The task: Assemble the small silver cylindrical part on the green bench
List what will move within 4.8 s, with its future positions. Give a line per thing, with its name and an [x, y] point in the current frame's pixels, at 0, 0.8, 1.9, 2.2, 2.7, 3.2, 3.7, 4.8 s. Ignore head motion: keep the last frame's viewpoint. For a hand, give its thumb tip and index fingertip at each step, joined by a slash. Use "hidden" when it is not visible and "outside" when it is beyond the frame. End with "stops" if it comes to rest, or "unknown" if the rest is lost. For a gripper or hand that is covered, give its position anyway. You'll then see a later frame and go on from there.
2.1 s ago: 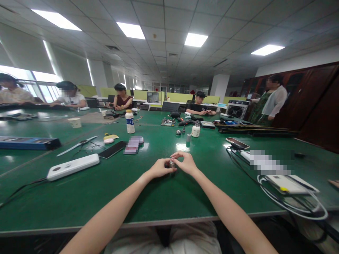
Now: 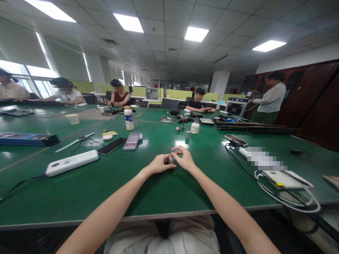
left hand: [176, 167]/[174, 162] [172, 155]/[172, 154] [166, 150]/[167, 150] [173, 155]/[173, 156] [170, 153]/[171, 153] [170, 155]/[172, 154] [171, 154]/[171, 155] [160, 154]/[159, 154]
right hand: [173, 153]/[172, 151] [171, 164]/[168, 156] [168, 165]/[169, 157] stops

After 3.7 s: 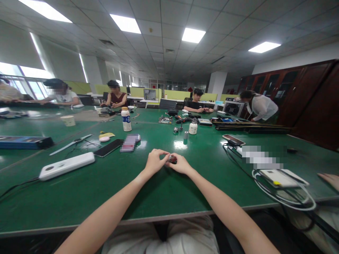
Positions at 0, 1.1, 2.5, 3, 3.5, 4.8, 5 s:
left hand: [169, 155]/[169, 156] [157, 155]/[156, 155] [169, 155]/[169, 156] [168, 155]/[169, 152] [164, 152]/[166, 150] [168, 156]/[171, 152] [168, 156]/[170, 152]

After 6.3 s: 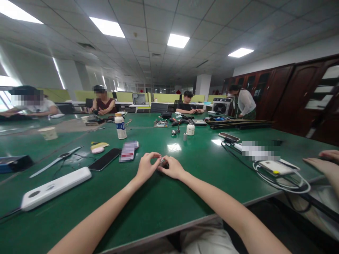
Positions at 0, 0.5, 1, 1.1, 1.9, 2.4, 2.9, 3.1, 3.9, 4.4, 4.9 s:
small silver cylindrical part: [162, 162] [160, 163] [163, 166] [163, 165] [163, 167] [171, 164] stops
left hand: [161, 158]/[161, 157] [158, 159]/[159, 159] [162, 162]/[164, 162] [162, 162]/[164, 162] [159, 163]/[159, 163] [164, 167]/[164, 168] [174, 155]/[173, 155] [174, 158]/[173, 158] stops
right hand: [158, 169]/[161, 162] [159, 169]/[160, 162] [158, 172]/[160, 166] [158, 171]/[159, 166] [161, 174]/[162, 168] [169, 175]/[171, 167] [171, 175]/[173, 168] stops

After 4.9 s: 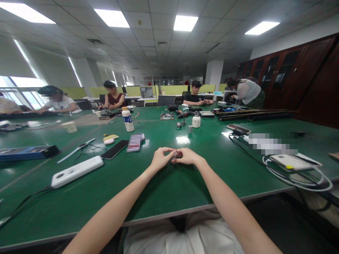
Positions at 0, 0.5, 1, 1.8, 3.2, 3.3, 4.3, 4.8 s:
left hand: [175, 152]/[176, 152] [175, 152]/[175, 153] [174, 151]/[175, 152] [176, 160]/[177, 155] [178, 160]/[175, 153] stops
right hand: [172, 163]/[174, 158] [172, 163]/[174, 159] [172, 163]/[174, 159] [173, 153]/[171, 150] [180, 150]/[177, 147] [177, 147]/[174, 145] [175, 150]/[173, 151] [173, 150]/[174, 150]

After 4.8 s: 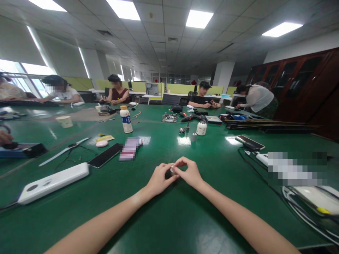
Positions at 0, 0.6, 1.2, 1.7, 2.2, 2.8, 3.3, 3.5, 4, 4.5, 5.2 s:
small silver cylindrical part: [173, 171] [175, 176] [173, 174] [173, 175] [173, 177] [174, 175] [173, 178] stops
left hand: [178, 177]/[178, 166] [181, 183]/[178, 171] [178, 183]/[175, 172] [178, 184]/[175, 174] [178, 184]/[176, 175] [178, 183]/[176, 170] [173, 173]/[173, 172] [171, 169]/[171, 168] [165, 170]/[165, 169] [173, 173]/[174, 173] [171, 175]/[175, 170]
right hand: [173, 167]/[175, 168] [181, 166]/[182, 166] [183, 168]/[183, 168] [176, 170]/[174, 172] [177, 173]/[173, 175] [179, 167]/[178, 164] [173, 182]/[170, 173] [170, 185]/[169, 174] [165, 183]/[172, 177] [165, 182]/[172, 176] [177, 177]/[173, 168]

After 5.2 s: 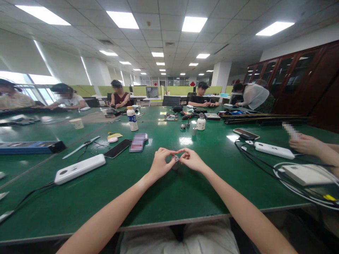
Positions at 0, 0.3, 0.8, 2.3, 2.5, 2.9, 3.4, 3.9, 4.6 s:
left hand: [175, 158]/[178, 154] [174, 158]/[178, 154] [175, 156]/[176, 152] [175, 157]/[177, 153] [175, 158]/[178, 153] [175, 158]/[177, 152] [176, 157]/[177, 152] [176, 157]/[177, 152] [168, 160]/[170, 155]

